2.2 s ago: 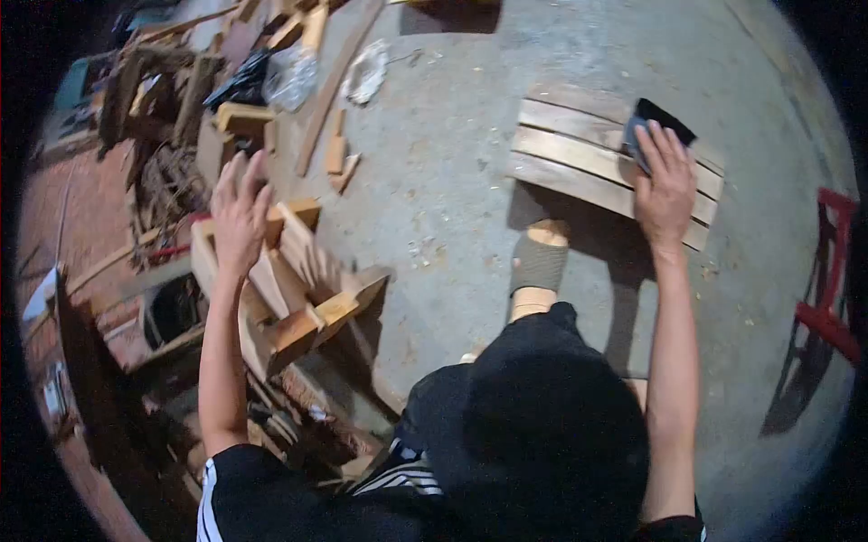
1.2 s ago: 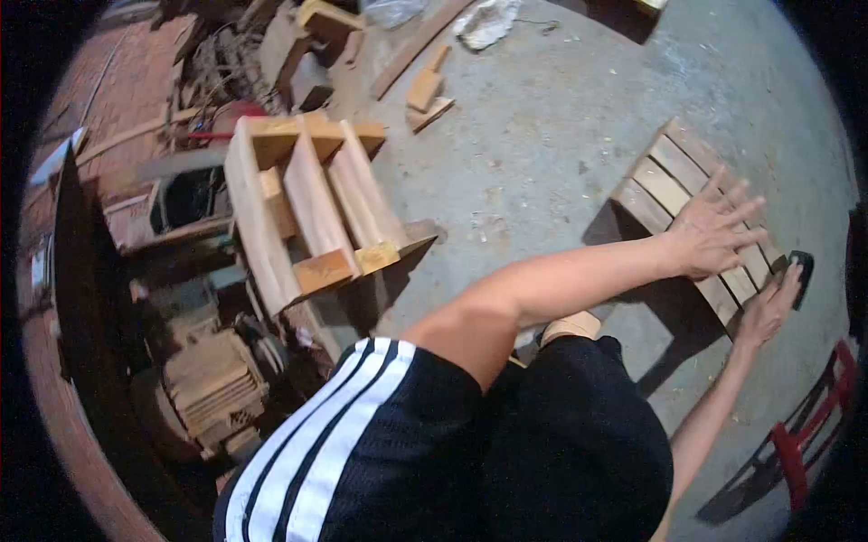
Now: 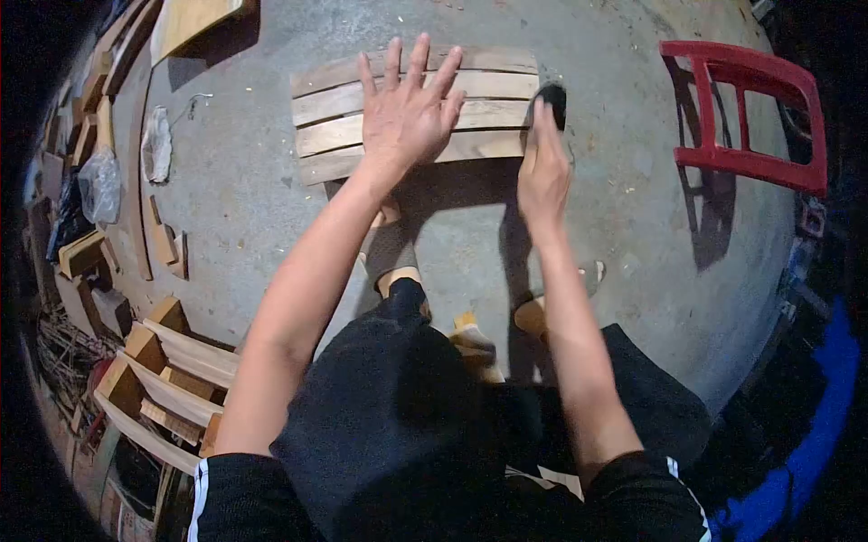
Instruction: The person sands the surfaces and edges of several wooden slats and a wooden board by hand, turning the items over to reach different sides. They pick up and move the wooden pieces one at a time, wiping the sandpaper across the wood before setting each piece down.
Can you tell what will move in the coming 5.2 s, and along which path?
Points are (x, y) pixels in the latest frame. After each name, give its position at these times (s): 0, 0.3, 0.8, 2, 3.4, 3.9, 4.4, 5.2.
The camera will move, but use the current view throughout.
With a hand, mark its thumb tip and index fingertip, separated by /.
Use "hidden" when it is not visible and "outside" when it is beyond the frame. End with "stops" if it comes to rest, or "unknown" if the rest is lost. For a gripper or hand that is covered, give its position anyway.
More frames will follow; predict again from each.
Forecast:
black sandpaper sheet: (549, 107) (534, 121) (527, 140) (546, 57) (537, 54) (532, 68) (513, 53) (540, 33)
right hand: (536, 136)/(540, 95) (520, 149)/(524, 114) (517, 170)/(518, 131) (534, 89)/(539, 70) (525, 96)/(528, 57) (520, 111)/(526, 68) (493, 91)/(499, 54) (517, 72)/(527, 41)

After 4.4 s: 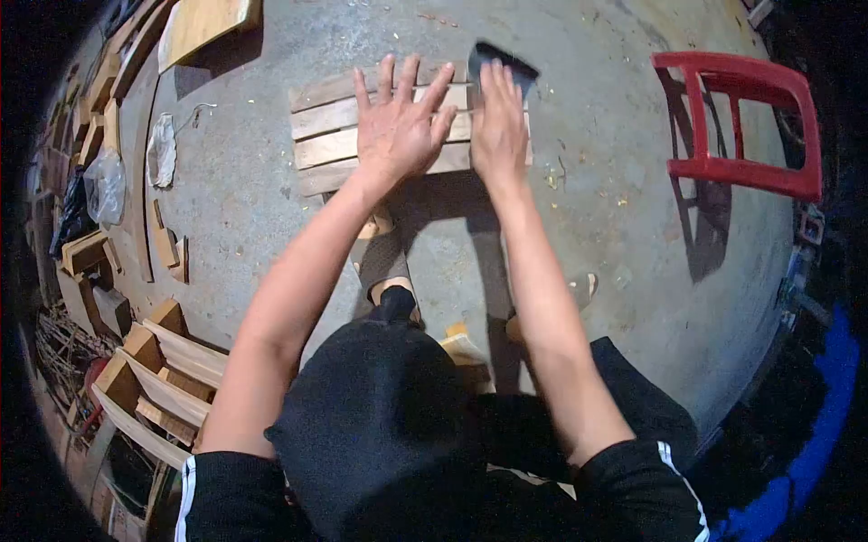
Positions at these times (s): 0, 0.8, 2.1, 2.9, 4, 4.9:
black sandpaper sheet: (500, 69) (527, 49) (539, 118) (543, 181) (583, 52) (556, 43)
slatted wooden stool: (411, 129) (411, 129) (411, 129) (411, 129) (477, 133) (492, 148)
left hand: (452, 106)/(451, 64) (452, 108)/(451, 64) (453, 108)/(453, 67) (454, 117)/(457, 75) (489, 105)/(477, 109) (495, 120)/(490, 119)
right hand: (481, 106)/(487, 71) (505, 87)/(514, 57) (519, 145)/(535, 115) (510, 191)/(510, 187) (566, 63)/(577, 48) (536, 59)/(543, 47)

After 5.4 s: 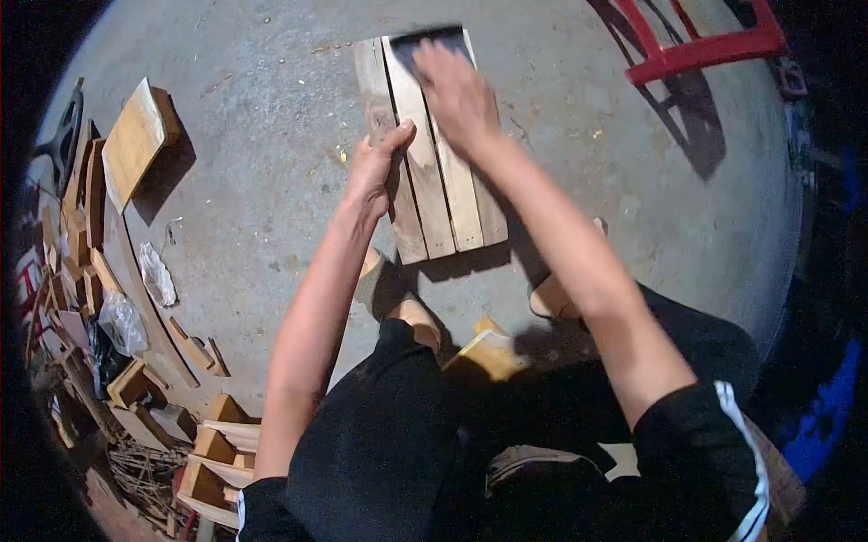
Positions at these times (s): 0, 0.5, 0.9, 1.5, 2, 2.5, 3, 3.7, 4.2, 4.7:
black sandpaper sheet: (429, 47) (434, 39) (429, 53) (481, 153) (458, 199) (470, 124) (445, 64) (408, 61) hidden hidden
slatted wooden stool: (433, 146) (424, 152) (389, 129) (381, 125) (380, 117) (379, 119) (351, 123) (368, 120) (398, 141) (602, 146)
yellow solid-board stool: (138, 141) (138, 141) (138, 141) (138, 141) (138, 141) (138, 141) (138, 141) (155, 154) (215, 207) (421, 143)
left hand: (412, 125)/(409, 124) (401, 131)/(401, 129) (364, 115)/(378, 113) (359, 123)/(366, 112) (366, 124)/(366, 113) (367, 131)/(369, 123) (236, 193)/(250, 184) (164, 185)/(169, 180) (207, 241)/(213, 231) (400, 153)/(404, 137)
right hand: (427, 85)/(419, 57) (432, 78)/(433, 45) (434, 96)/(434, 71) (456, 190)/(479, 160) (442, 224)/(460, 186) (458, 168)/(472, 127) (449, 101)/(445, 64) (394, 93)/(424, 78) (428, 104)/(428, 114) (652, 164)/(637, 148)

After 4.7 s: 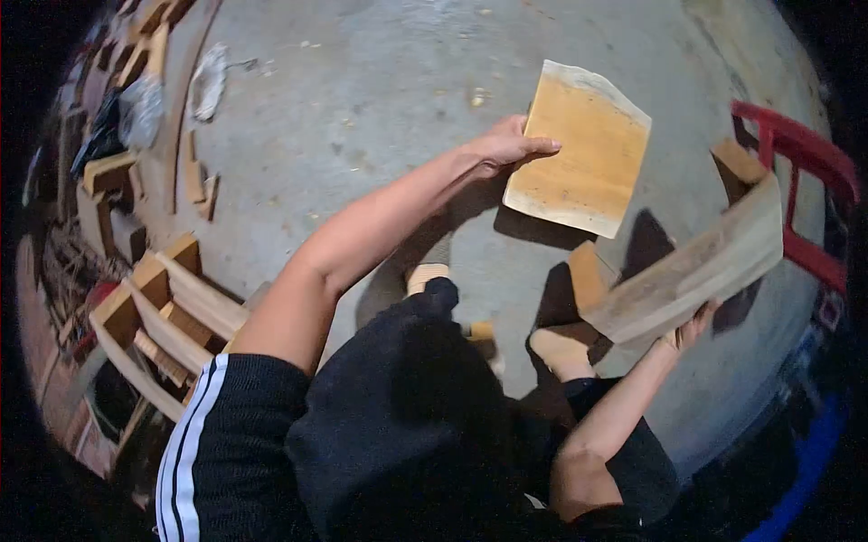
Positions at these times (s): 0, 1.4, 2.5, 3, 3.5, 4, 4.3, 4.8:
black sandpaper sheet: hidden (647, 176) (684, 137) (620, 83) (685, 127) (694, 150) (680, 180) (682, 176)
slatted wooden stool: (685, 257) (231, 254) (391, 237) stops
yellow solid-board stool: (579, 149) (600, 165) (599, 161) (608, 168) (598, 163) stops
left hand: (565, 144)/(567, 133) (186, 256)/(204, 250) (603, 136)/(583, 99) stops
right hand: (713, 300)/(708, 278) (679, 177)/(658, 175) (653, 135)/(666, 122) (612, 103)/(611, 85) (657, 125)/(662, 114) (666, 157)/(679, 142) (653, 183)/(669, 166) (660, 181)/(674, 166)

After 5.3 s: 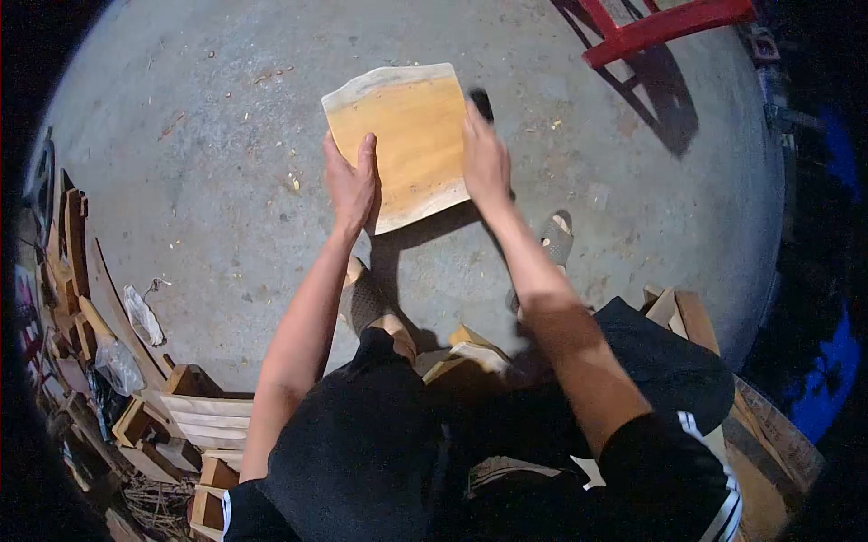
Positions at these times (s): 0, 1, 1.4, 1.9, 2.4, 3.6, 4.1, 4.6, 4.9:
black sandpaper sheet: (480, 106) (469, 152) (418, 53) (444, 109) (437, 94) (460, 89) (461, 78) (462, 71) (467, 169)
yellow solid-board stool: (400, 146) (382, 161) (357, 127) (353, 136) (354, 136) (377, 131) (391, 125) stops
left hand: (370, 136)/(342, 125) (402, 137)/(402, 116) (357, 66)/(339, 71) (345, 73)/(326, 85) (345, 74)/(326, 86) (347, 100)/(326, 116) (357, 106)/(359, 107) stops
right hand: (467, 126)/(471, 102) (441, 180)/(457, 146) (398, 84)/(405, 51) (426, 140)/(430, 104) (419, 126)/(419, 90) (437, 115)/(448, 84) (442, 111)/(449, 80) (441, 113)/(449, 77) (446, 199)/(454, 158)

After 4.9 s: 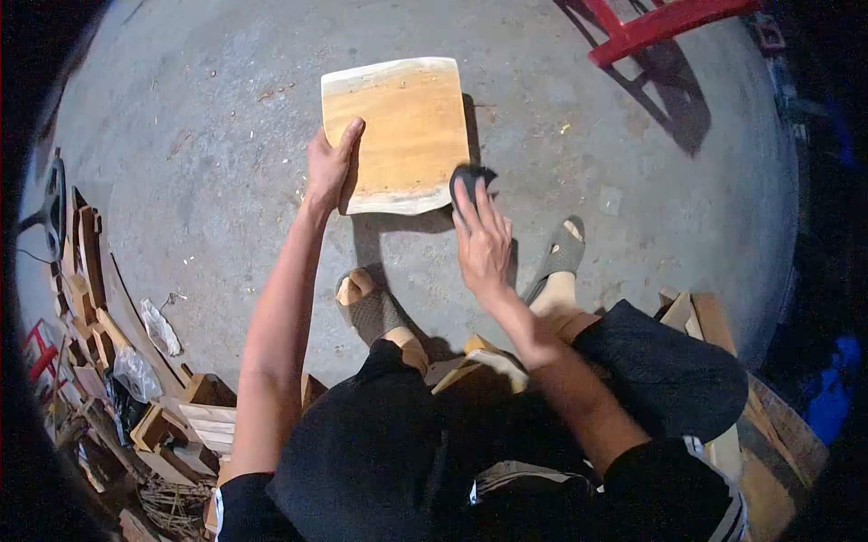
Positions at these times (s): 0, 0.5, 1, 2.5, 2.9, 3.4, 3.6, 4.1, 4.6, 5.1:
black sandpaper sheet: (472, 182) (472, 175) (469, 146) (468, 108) (480, 194) (385, 222) (384, 195) hidden hidden hidden
yellow solid-board stool: (397, 135) (397, 136) (397, 136) (393, 136) (394, 135) (249, 250) (250, 289) (259, 295) stops
left hand: (358, 122)/(356, 122) (360, 124)/(358, 122) (360, 122)/(358, 120) (358, 120)/(359, 116) (359, 121)/(360, 115) (245, 263)/(249, 251) (274, 306)/(278, 297) (302, 485)/(300, 472) outside outside/(284, 538)
right hand: (453, 213)/(458, 171) (459, 204)/(468, 166) (457, 176)/(465, 140) (453, 136)/(460, 105) (467, 218)/(473, 179) (415, 247)/(383, 230) (420, 210)/(390, 202) (454, 211)/(445, 202) (485, 159)/(478, 143) (484, 181)/(489, 163)

